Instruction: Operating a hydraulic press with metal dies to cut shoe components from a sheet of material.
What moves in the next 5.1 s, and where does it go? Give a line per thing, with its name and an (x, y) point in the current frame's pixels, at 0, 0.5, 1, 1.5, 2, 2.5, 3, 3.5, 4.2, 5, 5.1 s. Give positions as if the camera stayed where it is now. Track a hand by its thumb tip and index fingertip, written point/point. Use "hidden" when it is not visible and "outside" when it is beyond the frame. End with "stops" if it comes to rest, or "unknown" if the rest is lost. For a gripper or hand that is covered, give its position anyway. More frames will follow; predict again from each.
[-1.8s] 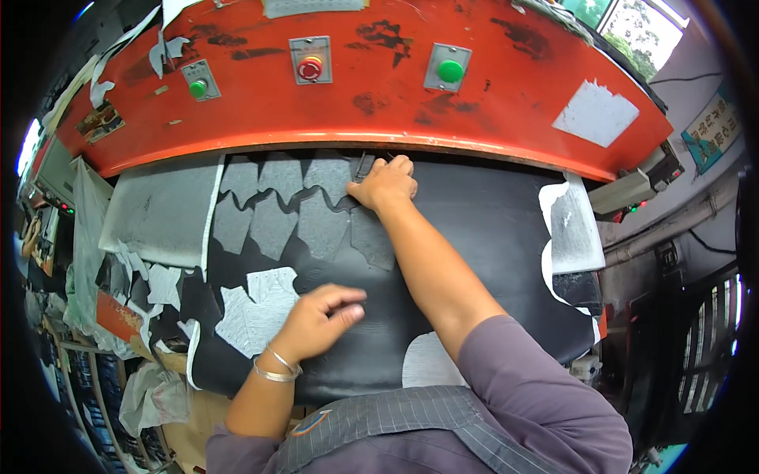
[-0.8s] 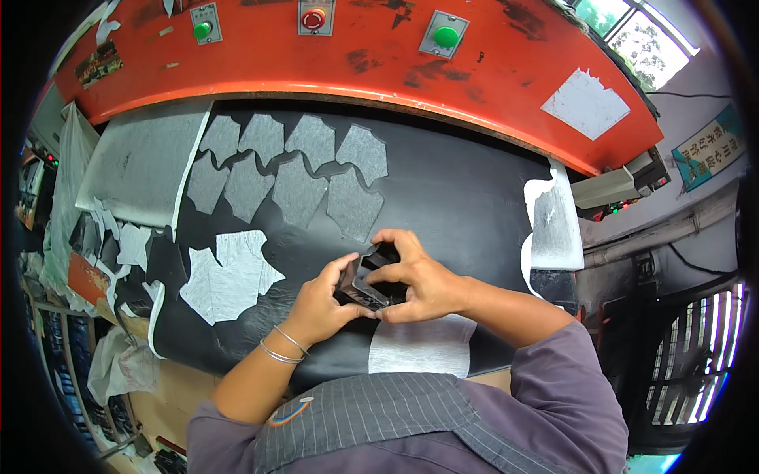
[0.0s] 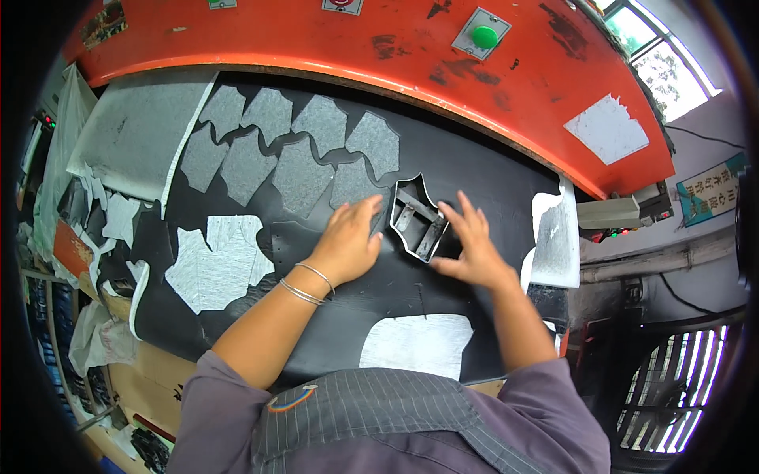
metal cutting die: (417, 219) (421, 214) (413, 212) (421, 191) (429, 169) (436, 148) (476, 208) (466, 128) (470, 128) (481, 133) (481, 133)
large black leather sheet: (368, 243) (368, 243) (368, 243) (368, 243) (377, 274) (432, 221) stops
pale grey cut shoe piece: hidden hidden hidden hidden hidden hidden hidden (397, 218) (410, 271) (330, 257) (331, 226)
left hand: (375, 235)/(375, 200) (383, 232)/(386, 201) (182, 100)/(189, 100) (162, 121)/(161, 133) (325, 336)/(335, 312) (350, 269)/(354, 253) (404, 222)/(398, 228) (360, 257)/(355, 239) (391, 280)/(369, 282) (284, 298)/(271, 299) (261, 280)/(234, 244)
right hand: (432, 268)/(442, 206) (418, 267)/(432, 220) (451, 204)/(493, 171) (436, 201)/(462, 195) (366, 335)/(371, 318) (384, 152)/(424, 146) (429, 236)/(427, 214) (459, 168)/(442, 165) (430, 185)/(451, 152) (424, 194)/(453, 155) (430, 217)/(467, 174)

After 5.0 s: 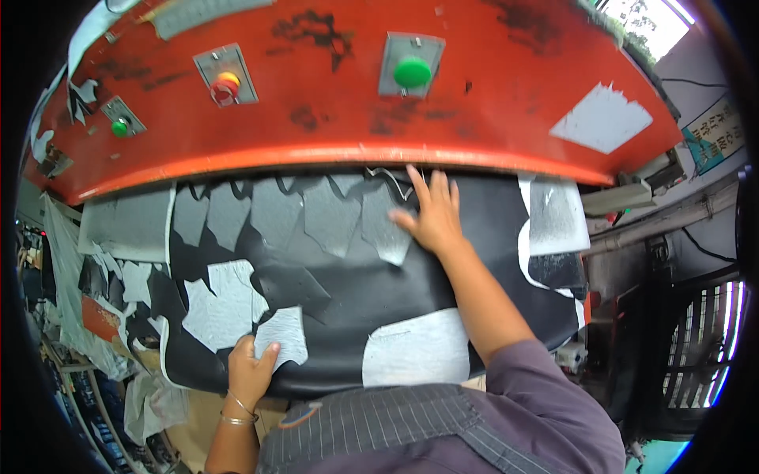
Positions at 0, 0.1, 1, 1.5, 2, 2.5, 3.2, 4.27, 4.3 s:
metal cutting die: (389, 181) (389, 181) hidden hidden (384, 139) (363, 237) (456, 183) (466, 195) (466, 195)
large black leather sheet: (368, 278) (368, 278) (360, 291) (391, 257) (476, 259) (476, 259) (476, 259) (415, 265) (413, 265)
pale grey cut shoe piece: hidden hidden hidden hidden hidden (401, 213) (251, 227) (241, 226) (241, 226)
left hand: (279, 349)/(270, 349) (255, 338)/(226, 313) (332, 390)/(323, 351) (321, 363)/(323, 339) (343, 301)/(342, 291) (372, 268)/(361, 226) (224, 232)/(219, 226) (417, 160)/(413, 138) (417, 158)/(411, 136)
right hand: (392, 218)/(415, 170) (402, 242)/(432, 188) (344, 376)/(347, 343) (350, 362)/(355, 341) (348, 152)/(388, 141) (376, 274)/(366, 265) (452, 200)/(467, 167) (514, 187)/(512, 180) (515, 186)/(512, 180)

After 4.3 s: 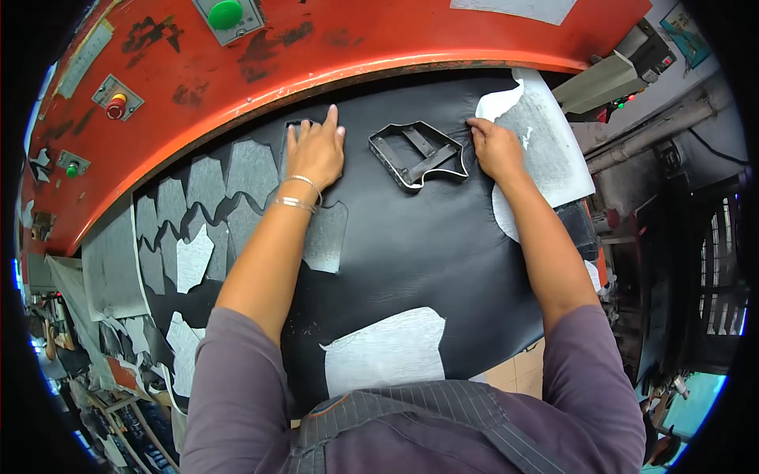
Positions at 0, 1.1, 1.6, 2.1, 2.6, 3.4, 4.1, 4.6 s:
metal cutting die: (416, 154) (402, 169) (391, 180) (379, 207) hidden hidden (365, 173) (398, 208)
large black leather sheet: (368, 249) (366, 260) (366, 260) (366, 260) (366, 260) (355, 257) (358, 265) (358, 265)
left hand: (341, 132)/(332, 110) (356, 232)/(333, 184) (360, 231)/(339, 182) (293, 243)/(284, 214) (53, 258)/(47, 281) (356, 354)/(346, 332) (357, 234)/(322, 182) (318, 323)/(307, 298)
right hand: (472, 129)/(469, 122) (409, 227)/(419, 177) (411, 232)/(408, 186) (402, 236)/(416, 171) (219, 155)/(251, 127) (398, 332)/(396, 314) (363, 209)/(369, 169) (421, 241)/(404, 211)

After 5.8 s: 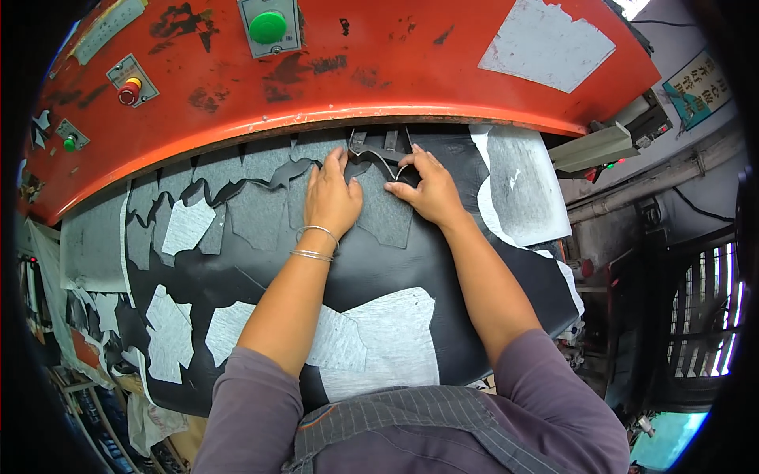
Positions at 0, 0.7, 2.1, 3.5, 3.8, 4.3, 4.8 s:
metal cutting die: (379, 148) (383, 154) hidden (460, 202) (461, 194) (462, 196) (443, 166)
large black leather sheet: (356, 270) (356, 270) (353, 275) (364, 254) stops
pale grey cut shoe piece: hidden hidden hidden (350, 251) (365, 273) (350, 280) (350, 280)
left hand: (351, 180)/(337, 149) (357, 185)/(343, 157) (334, 369)/(328, 366) (327, 272)/(312, 280) (371, 270)/(354, 232) (419, 271)/(414, 240) (348, 228)/(327, 190)
right hand: (390, 187)/(404, 163) (395, 187)/(410, 165) (359, 374)/(361, 356) (404, 192)/(424, 195) (428, 207)/(449, 187) (424, 241)/(454, 211) (418, 234)/(464, 192)

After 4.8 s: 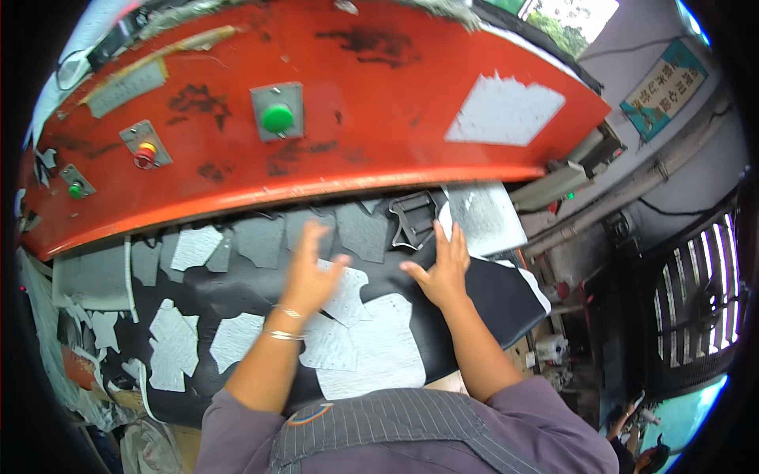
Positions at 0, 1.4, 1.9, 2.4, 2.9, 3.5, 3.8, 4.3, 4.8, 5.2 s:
metal cutting die: (413, 220) (413, 220) (456, 236) (499, 312) (469, 225) (431, 191) (430, 185) (430, 186) (445, 219) (442, 217)
large black leather sheet: (344, 284) (342, 264) (378, 292) stops
pale grey cut shoe piece: (343, 292) (343, 292) (343, 292) (343, 292) (343, 292) (343, 292) (343, 292) (343, 292) (359, 323) (312, 379)
pale grey cut shoe piece: hidden hidden hidden (432, 310) (358, 324) (371, 327) (370, 324) (371, 321) (364, 336) (328, 391)
left hand: (343, 261)/(324, 229) (295, 348)/(291, 345) (393, 313)/(389, 298) (431, 314)/(419, 307) (347, 336)/(324, 343) (360, 339)/(336, 347) (357, 338)/(338, 341) (352, 329)/(330, 301) (344, 337)/(335, 328) (327, 381)/(328, 367)
right hand: (402, 264)/(439, 225) (335, 346)/(344, 318) (424, 237)/(438, 233) (464, 296)/(451, 292) (442, 216)/(452, 215) (412, 200)/(435, 184) (413, 221)/(432, 191) (419, 221)/(436, 195) (450, 255)/(459, 219) (447, 245)/(451, 211)

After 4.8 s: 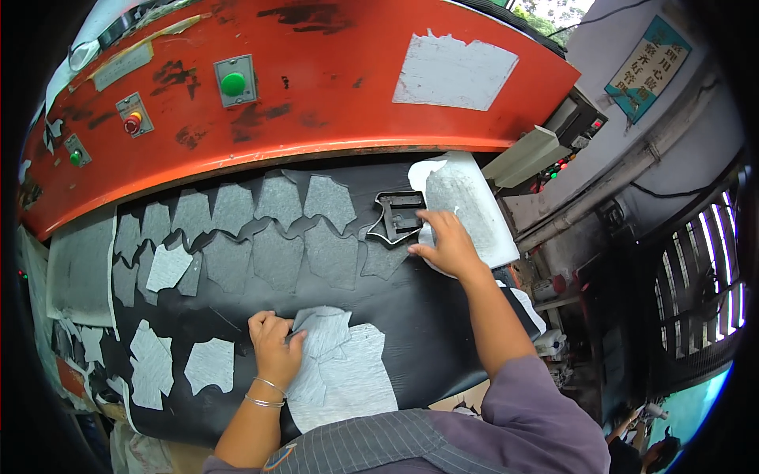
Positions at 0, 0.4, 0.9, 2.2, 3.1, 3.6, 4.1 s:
metal cutting die: (397, 217) (399, 213) (456, 235) (471, 238) stops
pale grey cut shoe piece: (210, 365) (210, 365) (210, 365) (214, 384) hidden hidden hidden
pale grey cut shoe piece: (315, 377) (315, 377) (338, 390) hidden hidden hidden hidden
pale grey cut shoe piece: (320, 322) (263, 375) hidden hidden hidden hidden hidden
pale grey cut shoe piece: (321, 335) (270, 385) hidden hidden hidden hidden hidden
bunch of pale grey cut pieces: (151, 364) (151, 364) (151, 364) (151, 364) (145, 401) (83, 367) (83, 367)
stack of pale grey cut pieces: hidden hidden hidden (113, 334) (112, 339) (85, 339) (96, 340)
left hand: (302, 336)/(292, 326) (267, 374)/(273, 362) (332, 390)/(305, 374) (107, 344)/(106, 340) (114, 354)/(108, 334) (74, 344)/(68, 334) (83, 339)/(80, 331)
right hand: (412, 254)/(420, 216) (411, 244)/(414, 208) (455, 257)/(474, 238) (218, 368)/(236, 317) (134, 374)/(127, 331) (97, 364)/(89, 320) (116, 372)/(124, 371)

